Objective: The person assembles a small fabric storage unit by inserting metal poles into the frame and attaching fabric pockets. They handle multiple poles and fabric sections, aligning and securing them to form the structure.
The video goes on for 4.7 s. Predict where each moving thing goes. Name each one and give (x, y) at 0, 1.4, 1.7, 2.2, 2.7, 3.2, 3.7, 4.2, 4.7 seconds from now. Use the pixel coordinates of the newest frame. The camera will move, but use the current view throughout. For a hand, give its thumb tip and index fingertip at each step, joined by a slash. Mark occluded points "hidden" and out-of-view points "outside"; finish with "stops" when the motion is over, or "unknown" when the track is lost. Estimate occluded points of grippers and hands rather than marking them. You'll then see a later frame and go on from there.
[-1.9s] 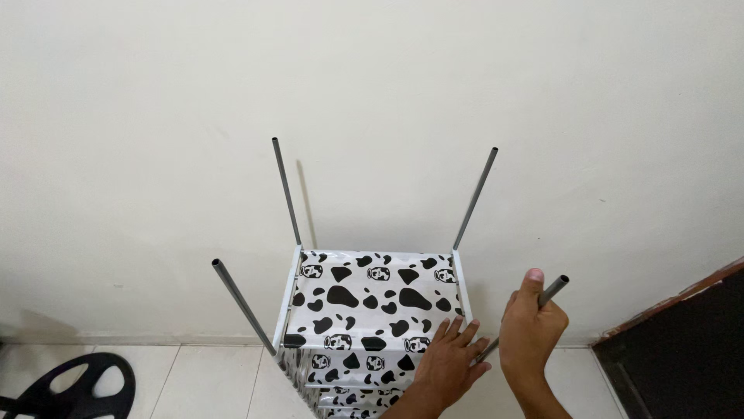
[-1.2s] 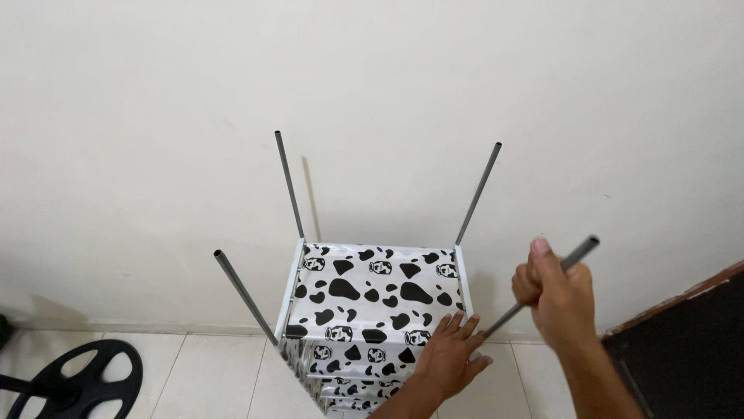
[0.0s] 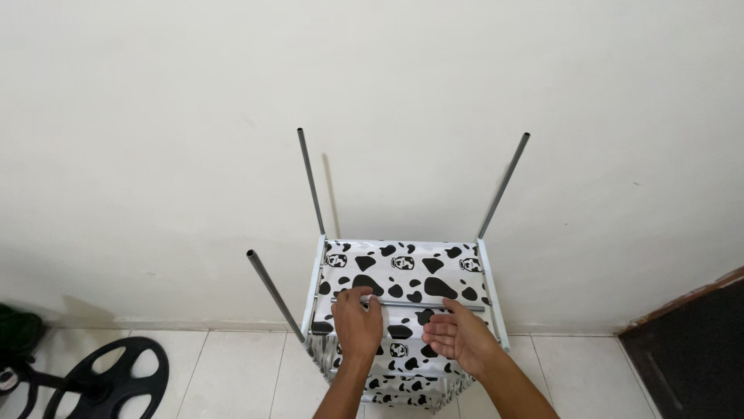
gray metal pole: (409, 305) (403, 321) stops
gray metal pole: (503, 186) (503, 186) (501, 185) (510, 182) (515, 181) (517, 178) (520, 183) (532, 143) (410, 224)
left hand: (374, 299)/(369, 293) (457, 265)/(447, 252) (493, 264)/(471, 241) (495, 261)/(475, 237) (496, 260)/(474, 235) (496, 262)/(475, 237) (495, 264)/(474, 239) (496, 259)/(475, 237) (441, 247)/(444, 244)
right hand: (446, 302)/(433, 320) (522, 167)/(533, 166) (503, 139)/(497, 160) (520, 128)/(514, 162) (531, 124)/(520, 158) (532, 125)/(523, 159) (539, 131)/(537, 165) (525, 108)/(539, 123) (397, 220)/(392, 215)

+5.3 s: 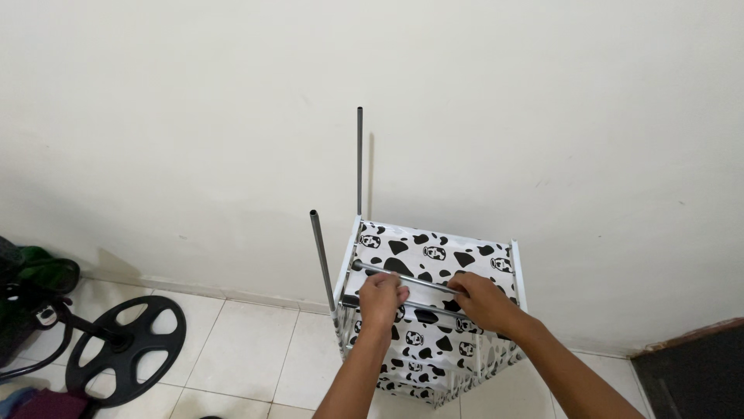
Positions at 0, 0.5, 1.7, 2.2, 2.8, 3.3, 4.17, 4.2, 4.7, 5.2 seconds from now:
gray metal pole: (421, 283) (416, 300) (434, 307) stops
gray metal pole: (323, 261) (323, 261) (329, 258) (332, 266) (335, 268) (333, 266) (377, 194) (385, 192) (449, 262) (441, 293)
left hand: (392, 274)/(393, 275) (388, 308)/(385, 292) (345, 305)/(340, 296) (348, 311)/(347, 300) (352, 312)/(350, 301) (351, 307)/(349, 296) (344, 305)/(336, 294) (343, 306)/(335, 295) (370, 272)/(370, 259) (373, 277)/(376, 270)
right hand: (456, 294)/(451, 290) (456, 305)/(452, 301) (314, 230)/(315, 245) (332, 217)/(338, 261) (339, 219)/(340, 264) (338, 216)/(340, 262) (412, 140)/(411, 186) (431, 135)/(422, 181) (538, 250)/(506, 254) (501, 301)/(498, 299)

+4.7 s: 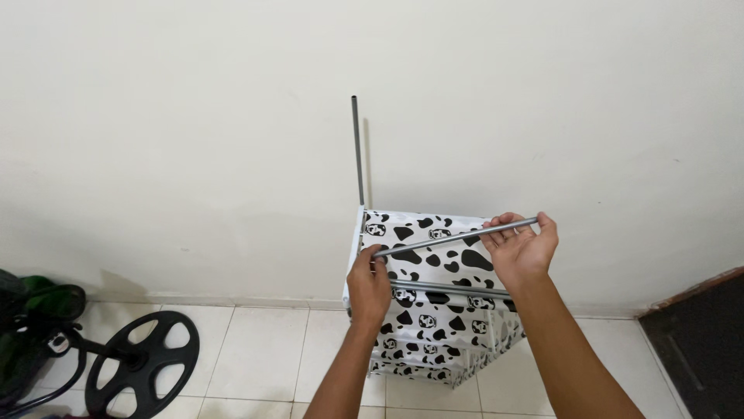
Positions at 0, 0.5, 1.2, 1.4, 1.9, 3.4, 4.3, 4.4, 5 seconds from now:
gray metal pole: (456, 237) (452, 270) (455, 272) (452, 272) (442, 281) stops
gray metal pole: (358, 150) (358, 150) (358, 150) (358, 150) (358, 150) (356, 150) (412, 146) (429, 170) (445, 262)
left hand: (377, 259)/(376, 246) (381, 263)/(382, 257) (388, 265)/(382, 260) (385, 264)/(377, 258) (366, 227)/(352, 223) (369, 216)/(368, 206) (373, 220)/(361, 205) (376, 223)/(367, 208) (385, 262)/(387, 254)
right hand: (540, 215)/(510, 223) (508, 270)/(505, 269) (495, 294)/(495, 276) (490, 289)/(492, 272) (453, 225)/(455, 215) (367, 97)/(365, 132) (494, 85)/(465, 116) (518, 123)/(490, 142) (515, 246)/(511, 254)

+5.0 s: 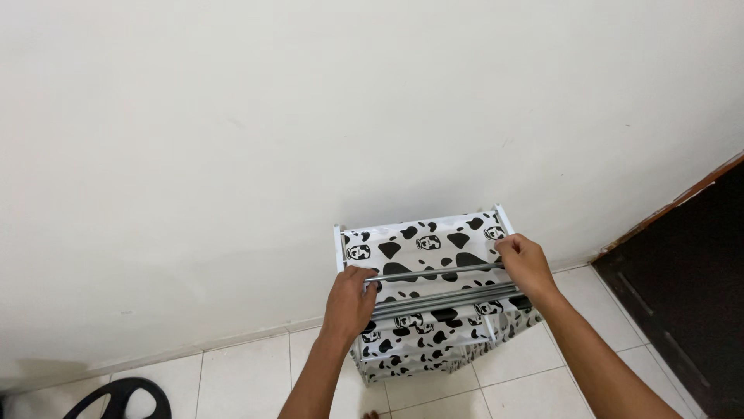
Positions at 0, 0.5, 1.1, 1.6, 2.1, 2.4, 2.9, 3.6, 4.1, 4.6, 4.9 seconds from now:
gray metal pole: (444, 306) (444, 306) (434, 312) (432, 316) (441, 304) (463, 309) outside outside outside outside outside
gray metal pole: (442, 301) (442, 301) (434, 307) (432, 312) (440, 301) (462, 308) outside outside outside outside outside
gray metal pole: (442, 297) (442, 297) (435, 302) (433, 309) (442, 301) (465, 307) outside outside outside outside outside
gray metal pole: (435, 272) (434, 287) (434, 298) (432, 305) (441, 298) (464, 303) outside outside outside outside outside
left hand: (372, 284)/(373, 274) (375, 298)/(374, 287) (388, 322)/(380, 299) (392, 327)/(384, 306) (400, 317)/(391, 302) (418, 299)/(409, 289) (567, 359)/(552, 379) outside outside outside outside
right hand: (498, 242)/(495, 249) (484, 280)/(486, 273) (486, 310)/(477, 287) (476, 322)/(473, 308) (482, 310)/(480, 297) (509, 323)/(517, 317) outside outside outside outside outside

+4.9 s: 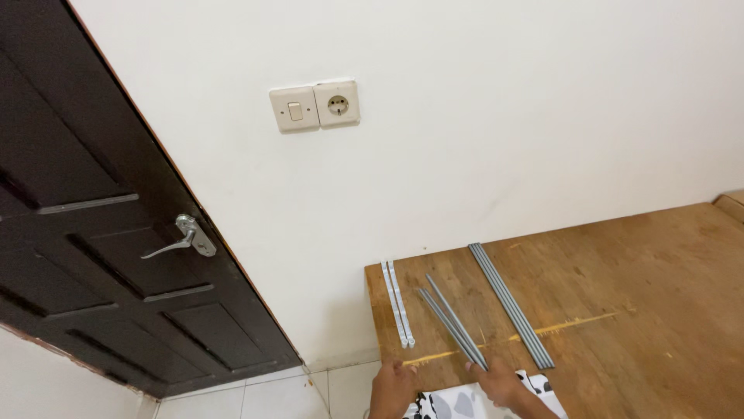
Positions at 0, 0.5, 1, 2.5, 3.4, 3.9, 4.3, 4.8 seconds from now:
gray metal pole: (452, 328) (432, 300) (433, 272) (428, 276) hidden hidden hidden hidden
gray metal pole: (455, 327) (433, 300) (436, 272) (434, 276) hidden hidden hidden hidden
gray metal pole: (458, 325) (435, 299) (438, 271) (439, 274) hidden hidden hidden hidden
gray metal pole: (459, 321) (437, 298) (440, 270) (443, 272) hidden hidden hidden hidden
left hand: (413, 367)/(400, 363) (411, 353)/(385, 333) (420, 334)/(388, 313) (388, 365)/(356, 348) outside outside outside outside
right hand: (468, 364)/(473, 365) (440, 336)/(444, 330) (441, 309)/(454, 298) (432, 338)/(440, 304) outside outside outside outside

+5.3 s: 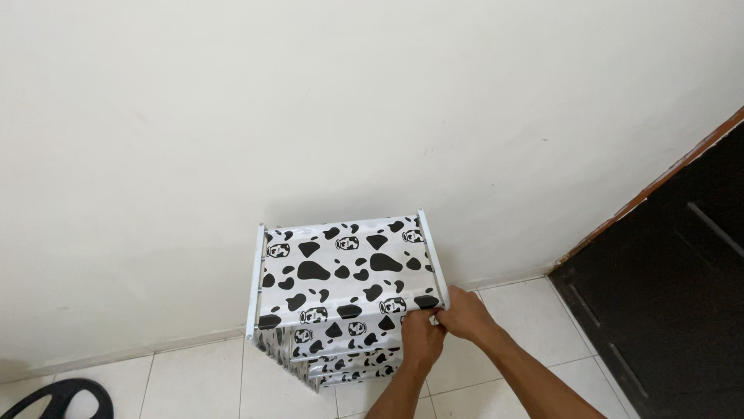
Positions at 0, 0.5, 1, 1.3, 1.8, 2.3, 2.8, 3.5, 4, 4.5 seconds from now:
left hand: (447, 324)/(444, 312) (445, 320)/(444, 311) (453, 326)/(440, 312) (480, 345)/(462, 347) (419, 222)/(406, 211) (420, 226)/(408, 230) (415, 222)/(411, 227) (419, 231)/(408, 223) (416, 231)/(410, 230) (425, 229)/(408, 218)
right hand: (440, 315)/(446, 307) (441, 311)/(450, 302) (439, 314)/(444, 300) (443, 279)/(451, 282) (432, 234)/(427, 234) (418, 235)/(410, 224) (415, 230)/(414, 223) (413, 238)/(414, 229) stops

